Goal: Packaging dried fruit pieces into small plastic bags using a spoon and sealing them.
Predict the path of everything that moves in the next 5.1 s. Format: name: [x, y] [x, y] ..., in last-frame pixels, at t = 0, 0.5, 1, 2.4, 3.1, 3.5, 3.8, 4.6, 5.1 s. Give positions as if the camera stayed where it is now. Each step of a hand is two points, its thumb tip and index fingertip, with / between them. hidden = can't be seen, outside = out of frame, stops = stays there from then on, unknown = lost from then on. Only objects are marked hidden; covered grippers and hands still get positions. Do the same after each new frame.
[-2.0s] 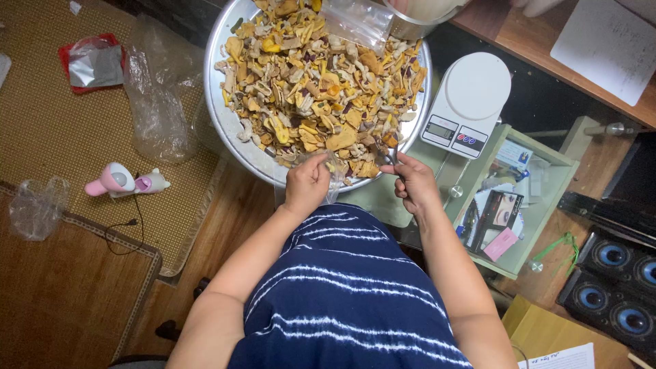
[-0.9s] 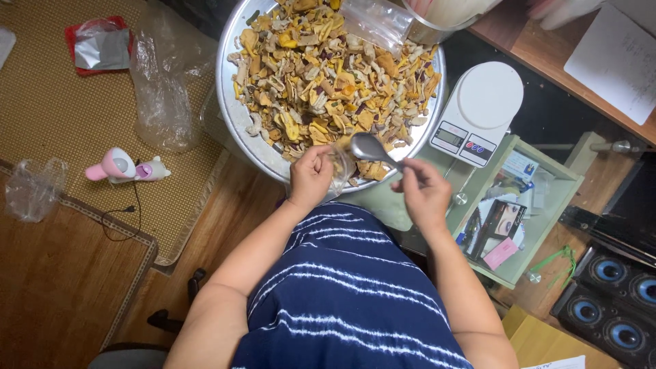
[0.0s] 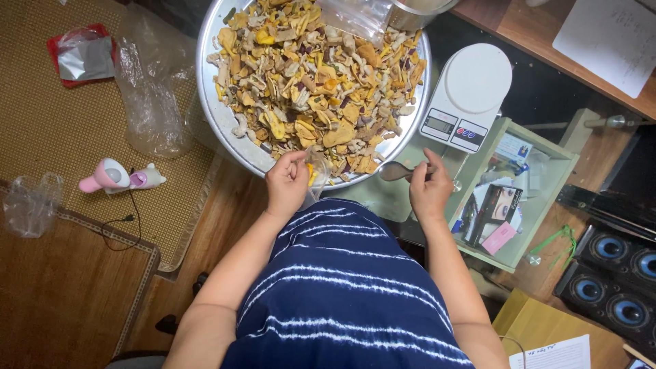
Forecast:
metal spoon: [404, 171] [390, 161] [395, 155] [382, 182] [379, 157] [381, 154] [379, 154] [336, 163] [401, 164]
small clear zip bag for dried fruit: [317, 176] [318, 176] [323, 175] [309, 170] [311, 171] [318, 175] [320, 174] [324, 175] [281, 169]
left hand: [302, 164]/[307, 154] [305, 164]/[309, 154] [309, 163]/[313, 153] [297, 161]/[297, 145] [298, 162]/[298, 147] [304, 163]/[305, 149] [306, 163]/[308, 149] [310, 162]/[313, 147] [267, 158]/[265, 138]
right hand: [420, 164]/[422, 150] [406, 155]/[403, 148] [423, 152]/[421, 145] [407, 166]/[405, 152] [393, 149]/[388, 143] [401, 147]/[396, 141] [401, 147]/[397, 140] [346, 177]/[337, 169] [429, 150]/[426, 138]

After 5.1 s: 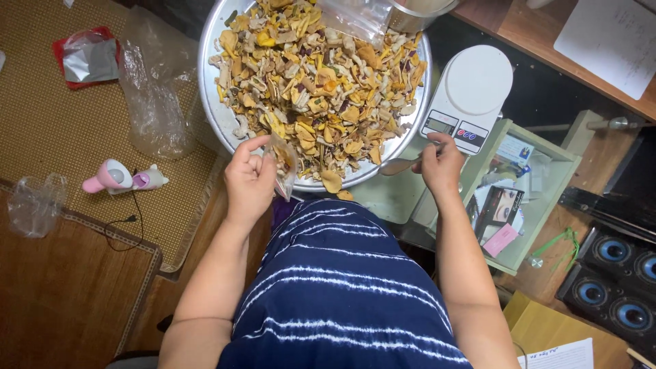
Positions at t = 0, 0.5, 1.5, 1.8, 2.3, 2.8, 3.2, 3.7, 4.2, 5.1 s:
metal spoon: [404, 164] [390, 150] [391, 142] [348, 157] [386, 171] [378, 150] [379, 152] [384, 144] [360, 155] [391, 165]
small clear zip bag for dried fruit: [284, 168] [306, 174] [327, 167] [329, 170] [296, 165] [302, 169] [314, 171] [324, 168] [329, 170] [282, 172]
left hand: [270, 158]/[268, 137] [295, 161]/[299, 146] [318, 157]/[318, 137] [320, 158]/[318, 137] [287, 156]/[283, 134] [293, 158]/[290, 136] [304, 161]/[302, 140] [317, 158]/[317, 139] [319, 158]/[317, 135] [268, 167]/[264, 142]
right hand: [432, 150]/[429, 138] [403, 135]/[399, 130] [418, 130]/[411, 121] [359, 161]/[353, 151] [406, 155]/[402, 143] [394, 141]/[391, 135] [399, 143]/[395, 137] [408, 133]/[406, 125] [378, 146]/[374, 133] [414, 147]/[412, 136]

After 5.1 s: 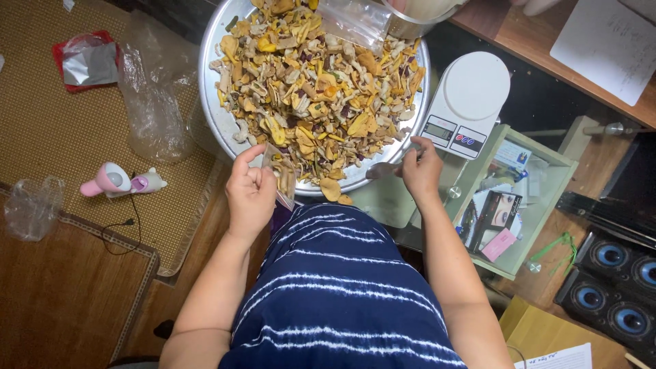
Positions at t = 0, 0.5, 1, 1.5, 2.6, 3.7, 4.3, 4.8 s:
metal spoon: [390, 170] [376, 155] [379, 155] [392, 150] [415, 148] [388, 157] [390, 157] [339, 167]
small clear zip bag for dried fruit: [282, 176] [296, 179] [306, 178] [325, 173] [312, 173] [317, 177] [322, 177] [324, 177]
left hand: [268, 171]/[264, 146] [283, 173]/[282, 150] [295, 171]/[296, 150] [315, 164]/[315, 142] [301, 165]/[298, 142] [306, 167]/[304, 146] [311, 167]/[311, 145] [311, 165]/[310, 144]
right hand: [413, 152]/[411, 141] [391, 144]/[387, 138] [402, 146]/[401, 139] [422, 136]/[421, 127] [433, 141]/[434, 128] [416, 150]/[414, 144] [420, 145]/[417, 135] [353, 179]/[348, 168]

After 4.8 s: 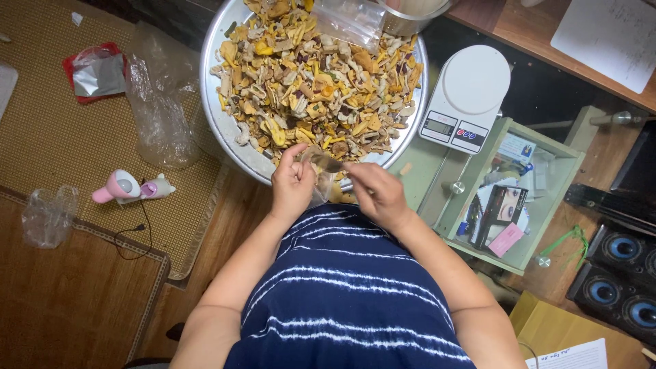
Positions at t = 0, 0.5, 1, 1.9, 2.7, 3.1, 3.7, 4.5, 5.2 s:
metal spoon: [335, 166] [421, 129] [417, 130] [397, 148] [391, 155] [368, 159] [390, 139] [415, 148] [388, 141]
small clear zip bag for dried fruit: [322, 176] [316, 174] [315, 176] [316, 177] [321, 177] [324, 176] [314, 173] [271, 159] [307, 174]
left hand: [309, 165]/[307, 144] [304, 166]/[303, 144] [303, 165]/[301, 145] [306, 167]/[303, 147] [311, 167]/[309, 145] [317, 164]/[315, 143] [301, 167]/[298, 144] [250, 148]/[238, 125] [294, 159]/[289, 134]
right hand: [350, 177]/[344, 167] [436, 130]/[434, 119] [425, 137]/[423, 127] [417, 145]/[413, 138] [419, 151]/[415, 144] [394, 152]/[387, 144] [417, 148]/[409, 137] [449, 154]/[447, 146] [386, 164]/[390, 156]

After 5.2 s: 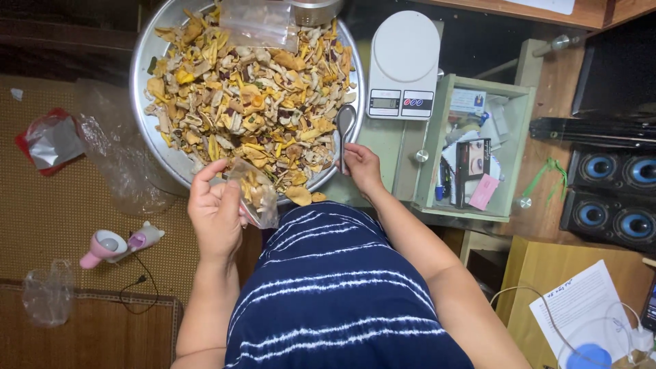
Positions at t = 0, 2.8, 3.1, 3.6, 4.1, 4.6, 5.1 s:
small clear zip bag for dried fruit: [253, 193] [394, 65] [431, 61] [351, 198] [342, 195] [353, 193] [346, 196]
left hand: [235, 182]/[223, 160] [264, 311]/[266, 286] [299, 183]/[308, 162] [320, 174]/[333, 154] [316, 171]/[328, 159] [335, 173]/[343, 163] [343, 184]/[344, 174]
right hand: [345, 154]/[347, 145] [411, 102]/[414, 98] [440, 82]/[436, 81] [396, 176]/[391, 174] [365, 186]/[364, 181] [375, 184]/[376, 176] [368, 190]/[369, 184]

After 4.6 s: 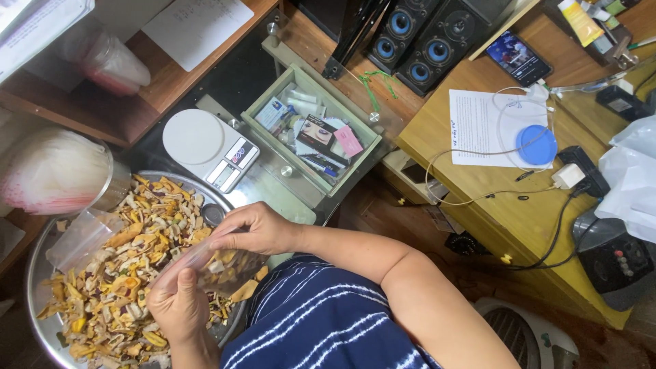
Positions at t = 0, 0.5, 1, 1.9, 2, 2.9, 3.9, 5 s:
left hand: [190, 271]/[193, 257] [200, 272]/[196, 265] [207, 272]/[202, 262] [211, 272]/[210, 265] [211, 272]/[211, 266] [209, 269]/[209, 265] [207, 264]/[182, 241] [220, 255]/[210, 242]
right hand: [218, 247]/[213, 242] [221, 254]/[217, 251] [232, 253]/[225, 248] [221, 261]/[219, 258] [222, 262]/[221, 257] [220, 259]/[221, 258] [226, 264]/[209, 226] [254, 271]/[234, 238]

